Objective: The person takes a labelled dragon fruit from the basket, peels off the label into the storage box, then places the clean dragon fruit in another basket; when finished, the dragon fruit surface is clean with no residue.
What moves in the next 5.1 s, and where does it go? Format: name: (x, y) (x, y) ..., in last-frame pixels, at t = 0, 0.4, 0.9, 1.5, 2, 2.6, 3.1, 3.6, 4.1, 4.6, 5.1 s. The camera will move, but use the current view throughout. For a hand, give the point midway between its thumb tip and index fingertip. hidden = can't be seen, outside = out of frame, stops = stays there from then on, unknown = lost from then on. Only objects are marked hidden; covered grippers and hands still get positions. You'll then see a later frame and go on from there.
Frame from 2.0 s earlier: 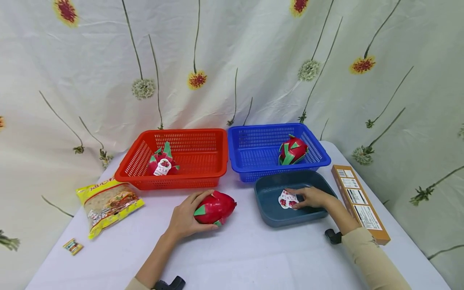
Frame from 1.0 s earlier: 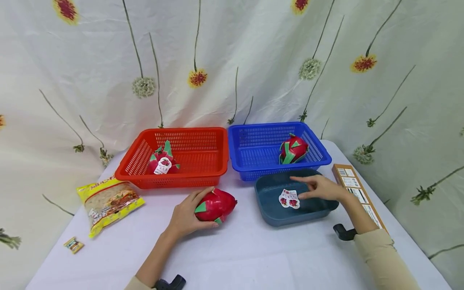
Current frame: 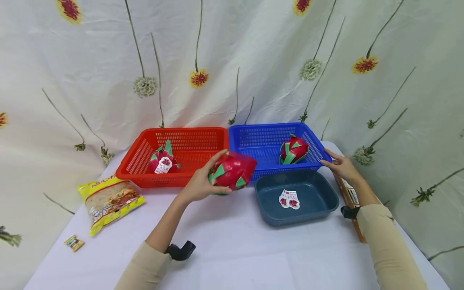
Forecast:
red dragon fruit with green scales: (233, 171) (256, 115) (266, 141) (267, 148) stops
left hand: (220, 169) (242, 115) (255, 134) (260, 141) (258, 146) (258, 146) (261, 143) (263, 147) (254, 136) (155, 133) (121, 168)
right hand: (314, 155) (313, 154) (313, 155) (313, 154) (313, 154) (313, 154) (313, 154) (313, 154) (314, 155) (279, 135) (192, 127)

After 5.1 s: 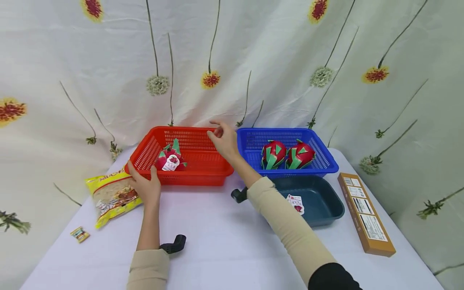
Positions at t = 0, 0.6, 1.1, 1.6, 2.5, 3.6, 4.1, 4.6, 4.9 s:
red dragon fruit with long green leaves: (169, 159) (169, 159) (168, 158) (177, 159) (188, 136) (225, 218) stops
white and red fruit label: (171, 163) (171, 163) (169, 163) (184, 155) (200, 135) (234, 216) (234, 211) (234, 212) (231, 214)
left hand: (130, 163) (136, 166) (136, 166) (136, 166) (136, 166) (136, 165) (136, 165) (160, 170) (210, 209)
right hand: (201, 127) (161, 146) (158, 155) (173, 154) (184, 135) (221, 216) stops

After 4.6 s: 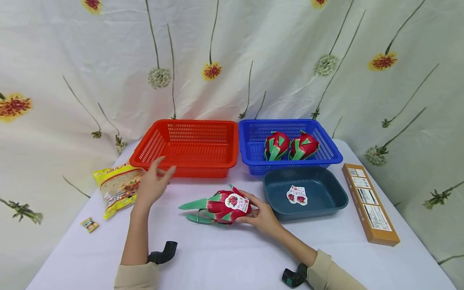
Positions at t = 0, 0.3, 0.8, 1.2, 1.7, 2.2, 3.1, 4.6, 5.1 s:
red dragon fruit with long green leaves: (228, 207) (226, 207) (225, 206) (219, 202) (222, 202) (223, 202) (226, 204) (223, 198) (222, 198)
white and red fruit label: (236, 202) (234, 205) (233, 204) (228, 200) (229, 201) (231, 201) (234, 205) (297, 194) (296, 194)
left hand: (163, 162) (213, 199) (217, 203) (213, 199) (213, 200) (216, 201) (219, 202) (214, 197) (214, 197)
right hand: (228, 204) (227, 207) (226, 205) (229, 199) (229, 194) (231, 194) (234, 201) (289, 188) (289, 192)

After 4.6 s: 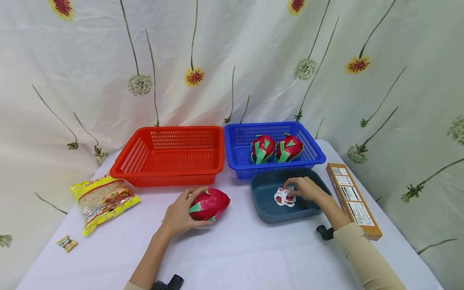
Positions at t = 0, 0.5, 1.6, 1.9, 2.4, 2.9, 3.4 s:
red dragon fruit with long green leaves: (210, 205) (210, 205) (210, 204) (210, 204) (210, 204) (220, 191) (264, 135)
left hand: (201, 204) (201, 204) (201, 204) (201, 204) (201, 204) (210, 190) (255, 136)
right hand: (277, 191) (277, 194) (276, 194) (279, 184) (313, 153) stops

